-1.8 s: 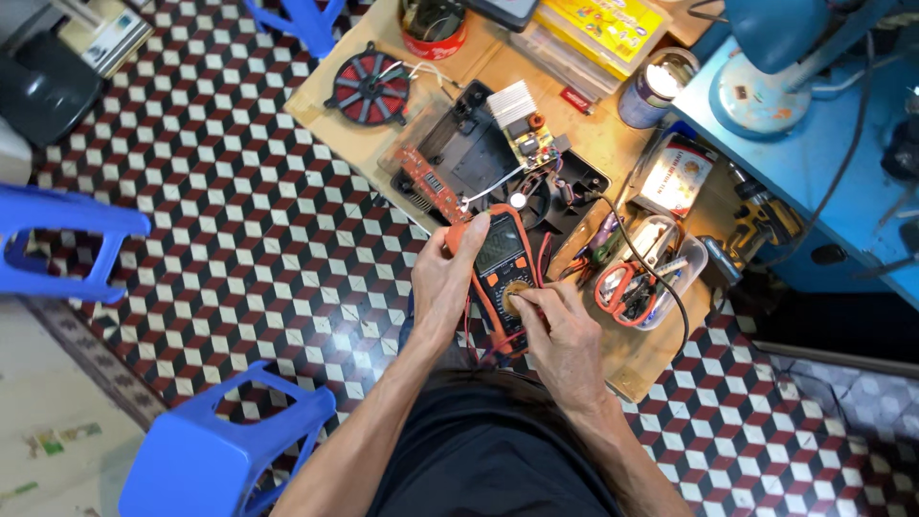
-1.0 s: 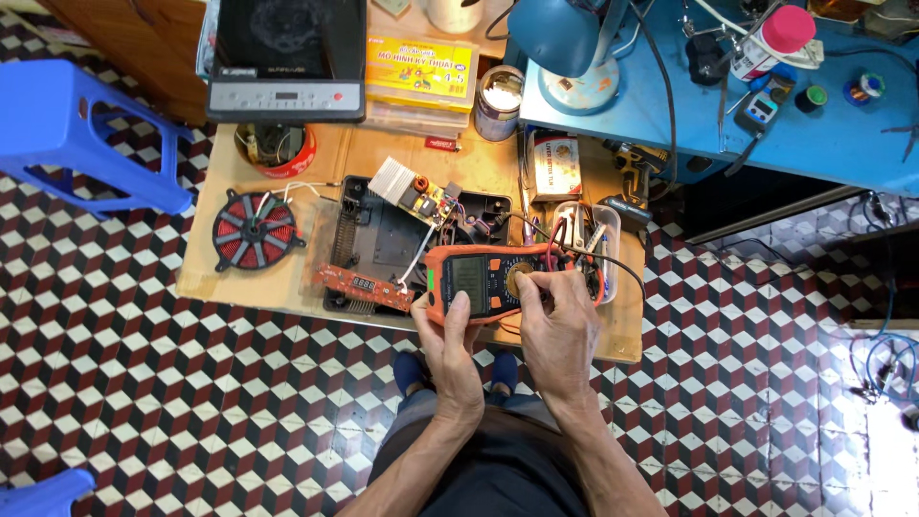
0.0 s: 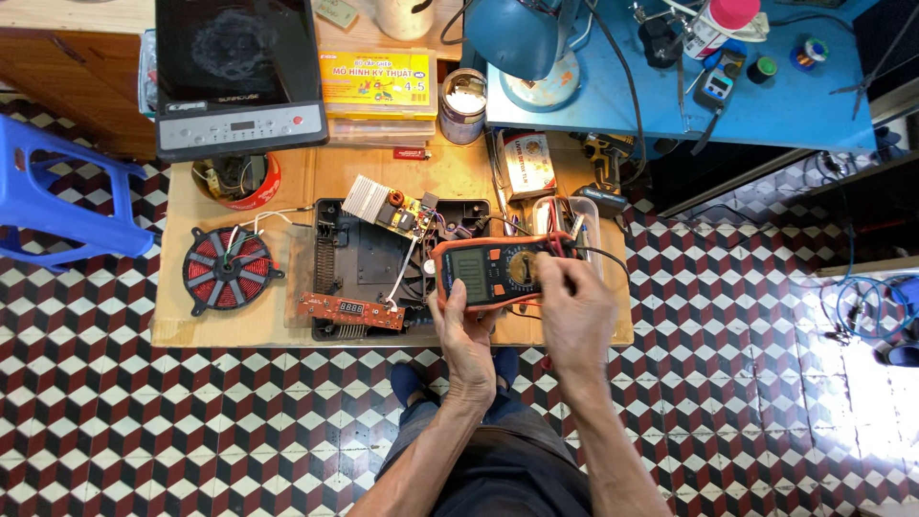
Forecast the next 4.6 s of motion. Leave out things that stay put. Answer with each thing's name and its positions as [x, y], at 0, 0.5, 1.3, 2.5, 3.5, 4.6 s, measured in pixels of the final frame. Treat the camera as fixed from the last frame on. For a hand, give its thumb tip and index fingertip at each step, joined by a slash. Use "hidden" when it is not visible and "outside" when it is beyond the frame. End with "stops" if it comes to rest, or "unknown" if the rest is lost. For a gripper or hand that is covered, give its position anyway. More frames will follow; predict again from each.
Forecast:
orange digital multimeter: [503, 271] [484, 283] [307, 164] [377, 71] [360, 81] [360, 81]
red test probe with lead: hidden hidden hidden [531, 75] [198, 221] [315, 197]
black test probe with lead: hidden hidden hidden hidden [222, 203] [387, 237]
left hand: [455, 286]/[456, 277] [420, 293]/[430, 282] [220, 141]/[236, 137] outside [197, 229]/[208, 200] [305, 204]/[312, 198]
right hand: [545, 261]/[539, 269] [795, 255]/[779, 264] [595, 237]/[608, 248] [399, 159]/[441, 153] [214, 227]/[211, 218] [372, 249]/[390, 239]

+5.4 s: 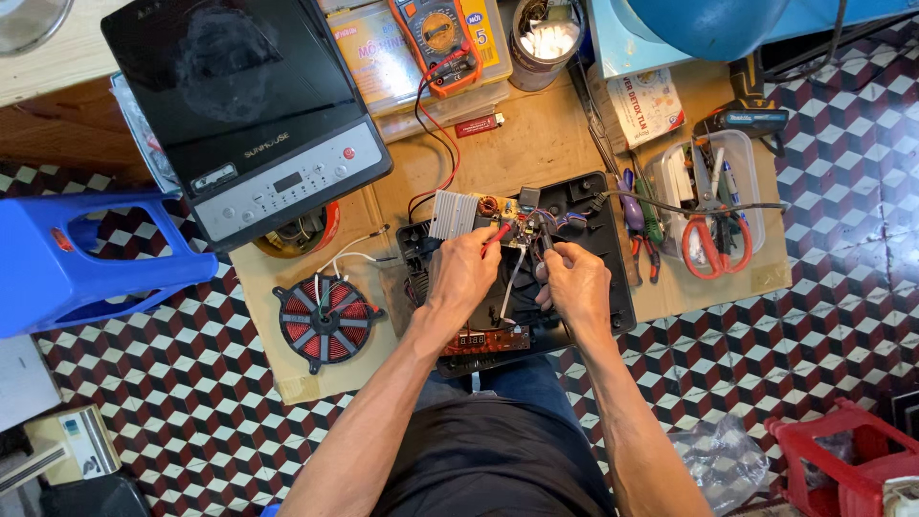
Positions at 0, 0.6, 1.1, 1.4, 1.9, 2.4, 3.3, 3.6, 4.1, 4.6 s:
red test probe with lead: [497, 236] [499, 232] [511, 239] [507, 229] [519, 240] [513, 229] [473, 231] [457, 236] [438, 253] [454, 273]
black test probe with lead: [547, 241] [550, 242] [546, 237] [559, 237] [553, 228] [557, 234] [566, 243] [563, 245] [560, 249] [519, 268]
left hand: [495, 242]/[496, 228] [498, 237]/[500, 227] [508, 243]/[509, 232] [506, 236]/[505, 225] [515, 244]/[514, 236] [511, 234]/[509, 226] [469, 239]/[469, 227] [455, 246]/[453, 233] [438, 265]/[434, 251] [452, 291]/[447, 279]
right hand: [548, 252]/[543, 250] [551, 251]/[551, 247] [553, 245]/[552, 240] [561, 247]/[559, 245] [558, 241]/[554, 236] [561, 245]/[558, 240] [572, 252]/[566, 250] [569, 253]/[564, 251] [564, 257]/[559, 254] [524, 285]/[515, 278]

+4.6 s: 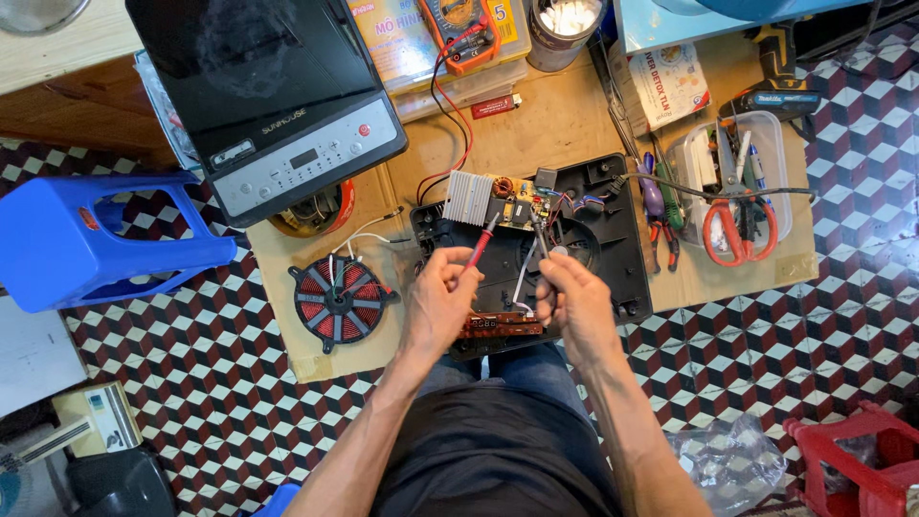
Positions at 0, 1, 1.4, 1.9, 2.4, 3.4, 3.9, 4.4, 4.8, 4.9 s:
red test probe with lead: [477, 251] [552, 364] [558, 365] [566, 364] [572, 357] [574, 361] [576, 360] [570, 359] [548, 357] [546, 358]
black test probe with lead: [543, 248] [581, 325] [587, 326] [595, 323] [596, 321] [602, 325] [601, 325] [596, 326] [553, 318] [550, 319]
green and yellow circuit board with heatsink: [497, 201] [502, 200] [497, 202] [505, 203] [512, 212] [518, 210] [513, 200] [491, 207] [464, 213] [460, 214]
left hand: [474, 269]/[469, 257] [455, 223]/[471, 157] [454, 223]/[468, 164] [461, 221]/[476, 170] [473, 233]/[488, 175] [496, 219]/[470, 190] [472, 188]/[441, 217] [436, 194]/[434, 222] [405, 197]/[409, 242] [401, 197]/[404, 243]
right hand: [547, 265]/[538, 259] [569, 359]/[548, 356] [575, 357]/[552, 355] [584, 355]/[561, 351] [585, 352]/[564, 350] [592, 356]/[570, 350] [591, 356]/[571, 351] [585, 354]/[565, 349] [547, 345]/[533, 340] [540, 346]/[529, 342]

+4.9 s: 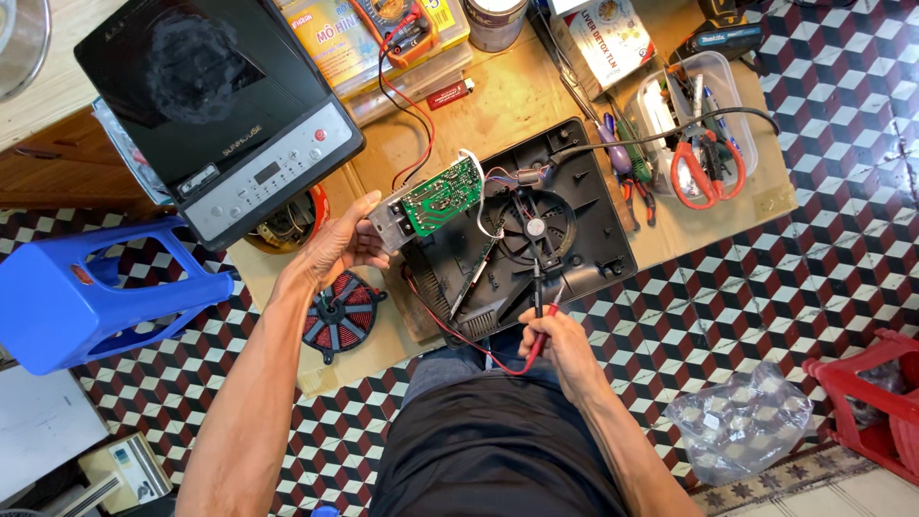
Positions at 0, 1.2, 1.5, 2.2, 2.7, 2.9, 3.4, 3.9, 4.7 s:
red test probe with lead: [541, 332] [514, 296] [524, 297] [509, 316] [488, 305] [492, 302] [493, 300] [504, 312] [523, 333]
black test probe with lead: [538, 293] [505, 296] [515, 298] [498, 319] [478, 309] [481, 306] [479, 304] [489, 314] [507, 332]
long red display circuit board: [474, 277] [474, 277] [474, 277] [474, 277] [474, 277] [474, 277] [474, 277] [474, 277] [455, 278]
left hand: [371, 195]/[383, 240] [361, 194]/[377, 227] [359, 252]/[374, 268] [471, 335]/[452, 320] [455, 333]/[451, 332] [454, 330]/[449, 332] [457, 330]/[460, 335] [443, 317]/[425, 312] [432, 314]/[427, 303]
right hand: [533, 321]/[522, 319] [506, 309]/[505, 317] [515, 312]/[509, 316] [505, 334]/[498, 340] [481, 320]/[484, 329] [484, 318]/[482, 328] [485, 317]/[478, 322] [494, 328]/[490, 334] [509, 345]/[502, 354]

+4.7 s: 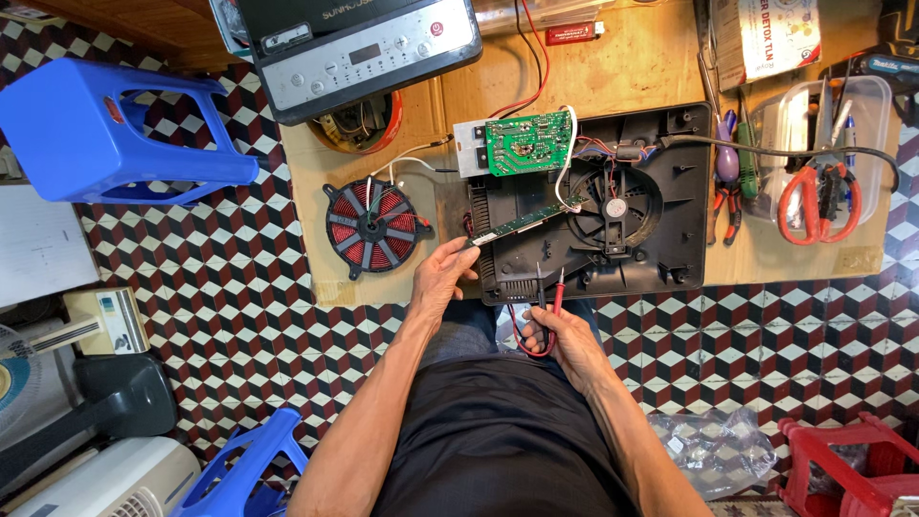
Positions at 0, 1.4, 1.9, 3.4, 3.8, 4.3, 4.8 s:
red test probe with lead: [557, 300] [563, 299] [567, 288] [598, 286] [596, 287] [559, 295] [556, 328]
black test probe with lead: [541, 294] [547, 288] [549, 276] hidden hidden [539, 279] [397, 313]
long red display circuit board: [523, 221] [504, 230] [505, 208] [663, 83] [641, 88] stops
left hand: [474, 253]/[466, 241] [442, 223]/[440, 251] [449, 209]/[438, 225] [648, 109]/[687, 127] [682, 157]/[703, 174] [544, 290]/[545, 279] [386, 298]/[402, 298]
right hand: [539, 308]/[529, 315] [541, 302]/[525, 307] [542, 293]/[527, 303] [575, 297]/[558, 301] [574, 294]/[556, 295] [540, 304]/[522, 306] [525, 333]/[519, 345]

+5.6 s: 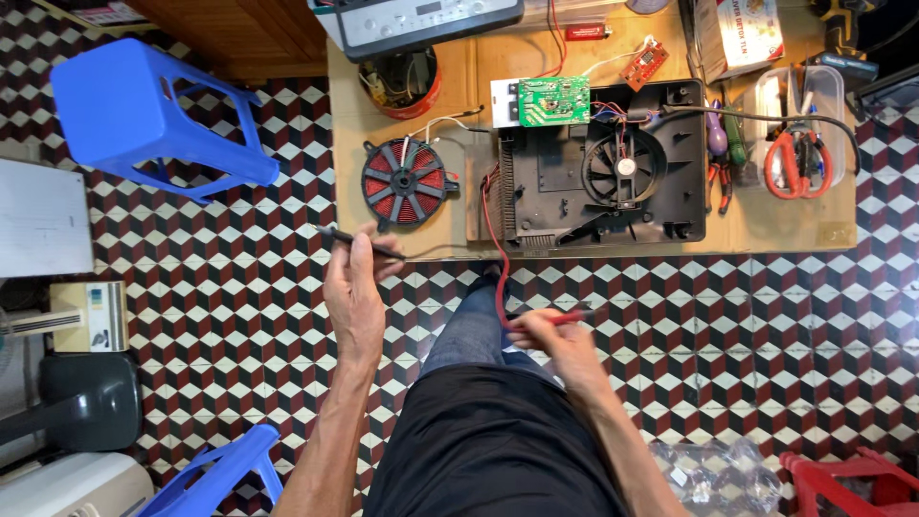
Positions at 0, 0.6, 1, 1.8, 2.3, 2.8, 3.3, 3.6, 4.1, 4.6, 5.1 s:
red test probe with lead: [561, 319] [588, 196] [568, 149] [562, 125] [581, 119] [579, 118] [588, 122] [583, 123] stops
black test probe with lead: [359, 243] [455, 143] [485, 89] [504, 96] [504, 90] [492, 99] [496, 101] [525, 106] [530, 102] [554, 101] [561, 104]
left hand: [359, 239]/[377, 225] [464, 146]/[463, 137] [494, 90]/[493, 87] [517, 94]/[513, 92] [514, 90]/[512, 86] [501, 98]/[497, 97] [504, 101]/[502, 101] [536, 103]/[532, 103] [540, 102]/[533, 103] [558, 105]/[556, 99] [563, 109]/[557, 106]
right hand: [532, 314]/[516, 321] [590, 210]/[583, 193] [572, 161]/[569, 157] [563, 133]/[561, 135] [580, 126]/[577, 128] stops

